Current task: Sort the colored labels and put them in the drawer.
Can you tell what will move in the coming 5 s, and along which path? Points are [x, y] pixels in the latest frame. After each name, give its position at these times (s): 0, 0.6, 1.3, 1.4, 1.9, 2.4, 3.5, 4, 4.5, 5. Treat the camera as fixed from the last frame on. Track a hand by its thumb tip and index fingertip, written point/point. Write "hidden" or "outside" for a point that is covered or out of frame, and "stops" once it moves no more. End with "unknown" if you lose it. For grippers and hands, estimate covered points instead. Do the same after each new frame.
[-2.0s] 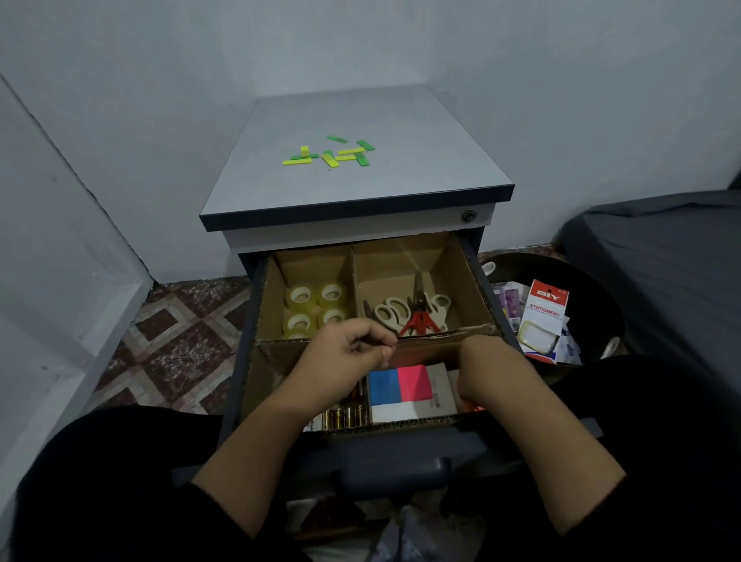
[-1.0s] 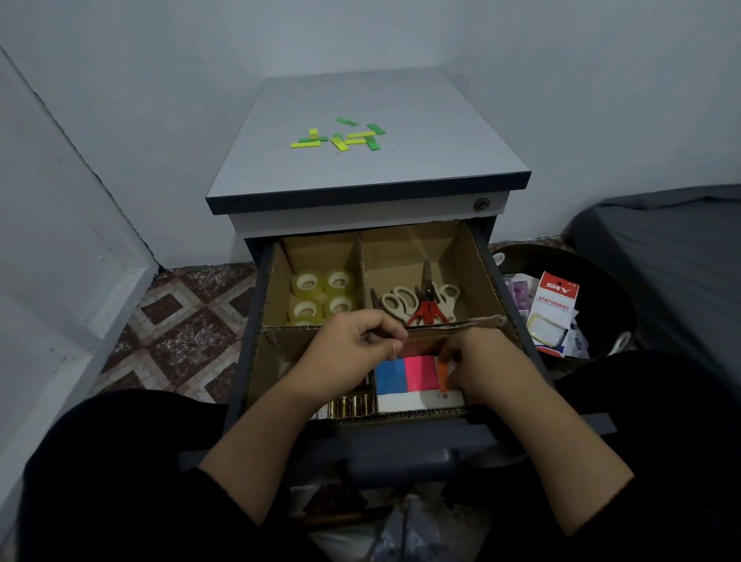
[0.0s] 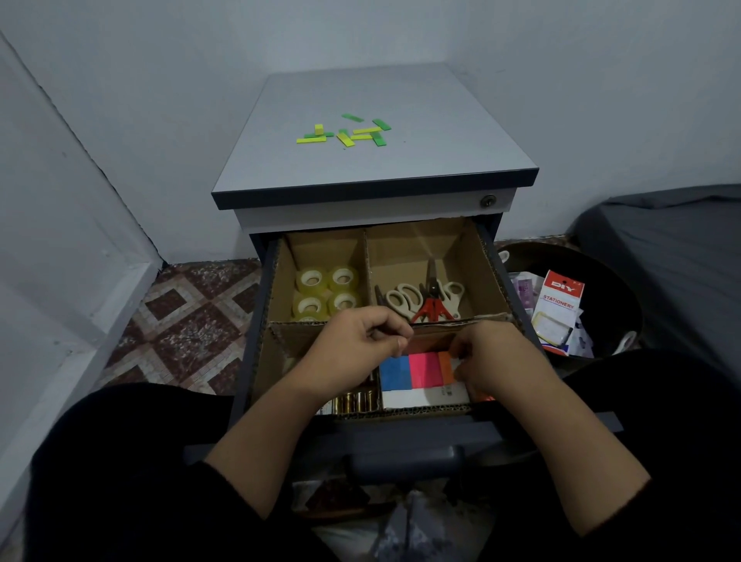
orange label: hidden [469, 354] [456, 367] stops
left hand: [402, 339]/[414, 337] [403, 339]/[415, 335] [403, 339]/[416, 334] [404, 338]/[415, 334] [403, 339]/[414, 334] [390, 314]/[397, 308] [392, 318]/[400, 313] [396, 317]/[402, 313] [396, 318]/[403, 313] [423, 356]/[446, 344]
right hand: [461, 367]/[448, 352] [481, 351]/[481, 360] [460, 360]/[466, 367] [459, 360]/[465, 365] [484, 360]/[480, 366] [407, 382]/[398, 381] [481, 360]/[477, 369] [456, 355]/[452, 365] [457, 377]/[438, 351] [449, 378]/[431, 353]

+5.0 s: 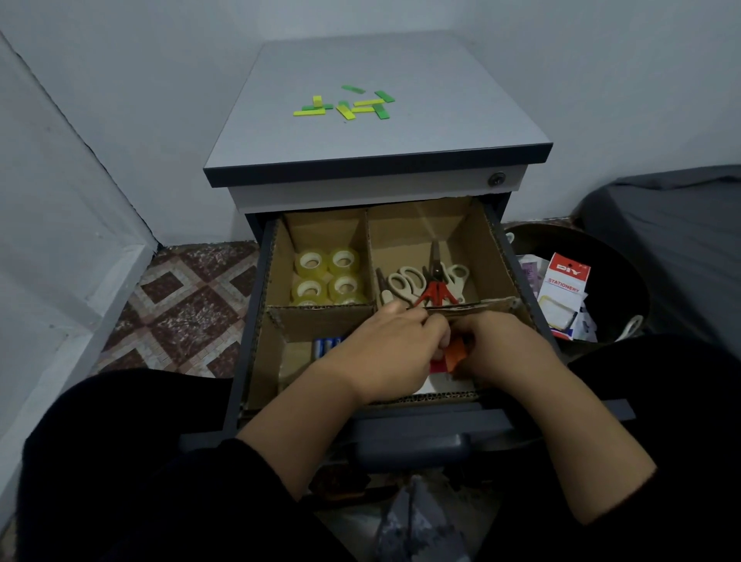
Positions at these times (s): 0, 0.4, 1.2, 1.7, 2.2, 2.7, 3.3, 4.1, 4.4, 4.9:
left hand: [428, 341]/[451, 330] [430, 340]/[452, 328] [367, 274]/[380, 256] [365, 274]/[378, 255] [367, 279]/[381, 261] [373, 281]/[387, 270] [417, 349]/[446, 346] [420, 352]/[453, 340] stops
right hand: [454, 364]/[435, 338] [455, 361]/[437, 340] [482, 352]/[488, 358] [407, 377]/[402, 371] [408, 381]/[392, 367] [464, 359]/[459, 362] [449, 348]/[465, 358] [473, 344]/[472, 351] stops

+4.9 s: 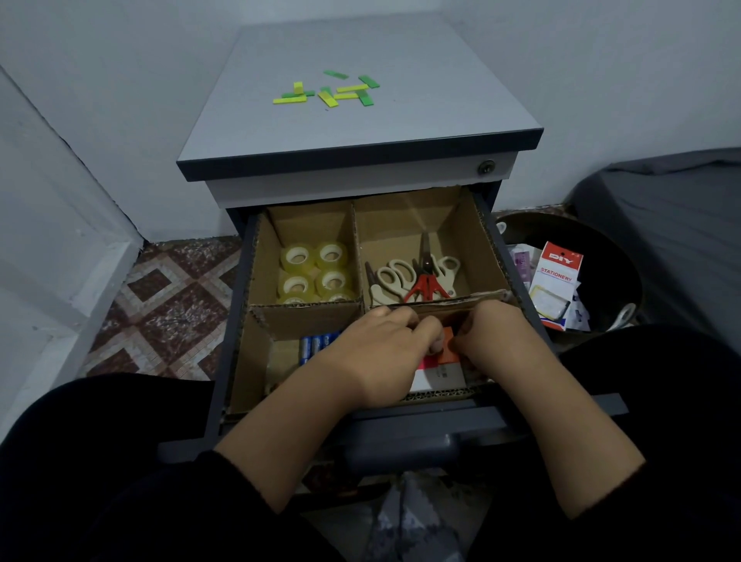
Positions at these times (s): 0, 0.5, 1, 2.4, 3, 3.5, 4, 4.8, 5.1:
left hand: [407, 350]/[441, 337] [392, 336]/[418, 334] [392, 338]/[421, 335] [349, 285]/[377, 280] [342, 283]/[368, 274] [344, 283]/[371, 275] [345, 284]/[372, 276] [408, 348]/[430, 361] [419, 352]/[434, 362]
right hand: [458, 338]/[461, 345] [460, 340]/[462, 343] [455, 340]/[458, 344] [424, 356]/[408, 333] [419, 358]/[402, 332] [405, 369]/[397, 333] [411, 361]/[400, 333] [453, 348]/[440, 330] [427, 362]/[413, 337]

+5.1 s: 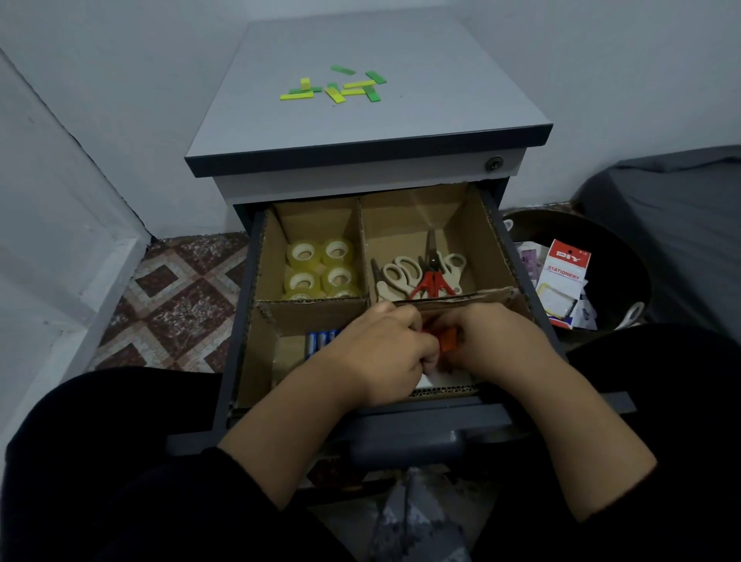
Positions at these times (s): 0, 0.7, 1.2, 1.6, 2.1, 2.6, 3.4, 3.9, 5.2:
left hand: [426, 349]/[440, 359] [418, 340]/[426, 346] [390, 309]/[419, 320] [369, 293]/[400, 290] [374, 295]/[404, 294] [421, 340]/[440, 335] [419, 340]/[440, 336] [359, 279]/[387, 270] [356, 279]/[380, 270]
right hand: [433, 359]/[419, 333] [433, 353]/[418, 330] [471, 333]/[455, 327] [480, 340]/[462, 340] [479, 339]/[468, 348] [455, 332]/[462, 343] [453, 330]/[462, 338] [459, 316]/[454, 326] [409, 370]/[381, 352]

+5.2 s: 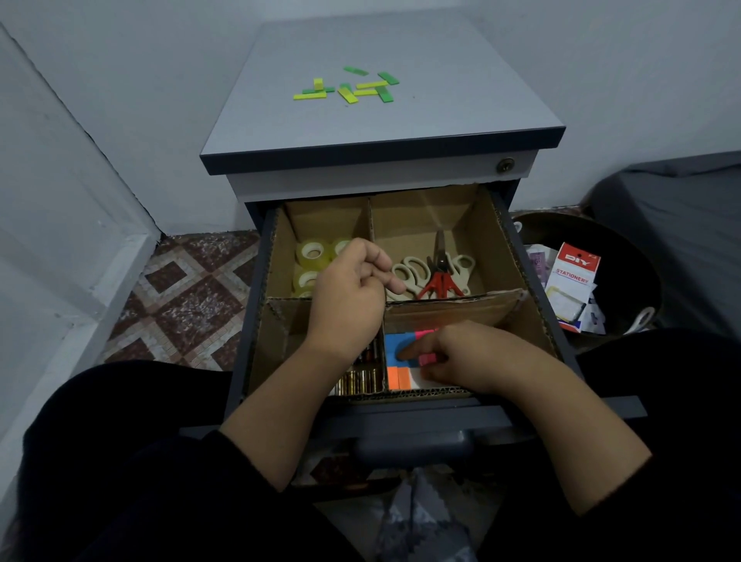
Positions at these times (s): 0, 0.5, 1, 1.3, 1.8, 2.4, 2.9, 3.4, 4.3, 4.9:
yellow label: [310, 96] [310, 96] [310, 96] [310, 96] [310, 96] [310, 96] [310, 96] [310, 96] [310, 96] [325, 77]
left hand: [366, 278]/[391, 269] [367, 280]/[393, 269] [365, 282]/[391, 271] [366, 282]/[392, 272] [370, 284]/[394, 274] [380, 208]/[396, 191] [327, 108]/[325, 96] [284, 87]/[295, 88] [297, 85]/[302, 89] [304, 72]/[316, 73]
right hand: [417, 369]/[389, 350] [417, 370]/[381, 353] [416, 367]/[393, 367] [413, 374]/[385, 363] [413, 357]/[394, 355] [410, 208]/[396, 205] [407, 98]/[398, 106] [407, 89]/[401, 93] [414, 77]/[404, 86] [413, 78]/[404, 88]

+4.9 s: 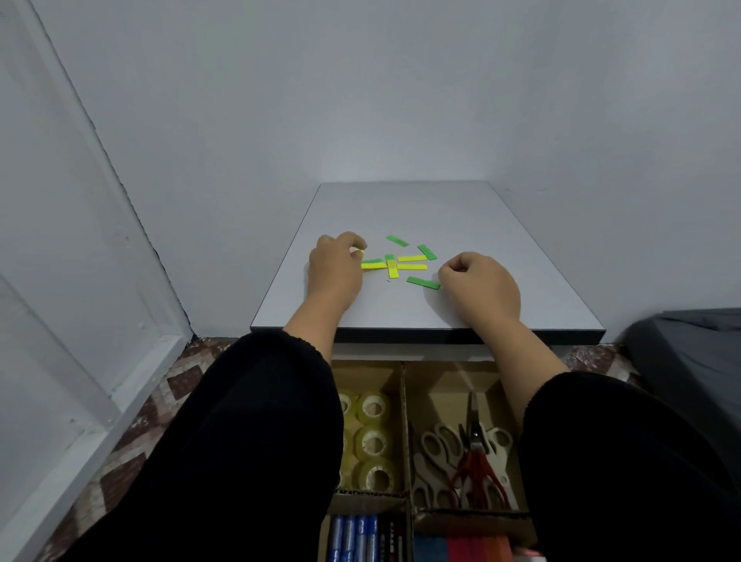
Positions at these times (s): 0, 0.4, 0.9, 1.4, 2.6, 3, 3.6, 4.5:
green label: [370, 262] [375, 263] [390, 256] [400, 289] stops
green label: [390, 258] [390, 258] [392, 260] [395, 261] [389, 256] [398, 282] stops
left hand: [353, 249]/[363, 247] [362, 255]/[367, 258] [380, 256]/[386, 255] [383, 245]/[398, 245] [370, 239]/[369, 249] [385, 253]/[387, 259] [386, 243]/[388, 236] [394, 290]/[392, 282]

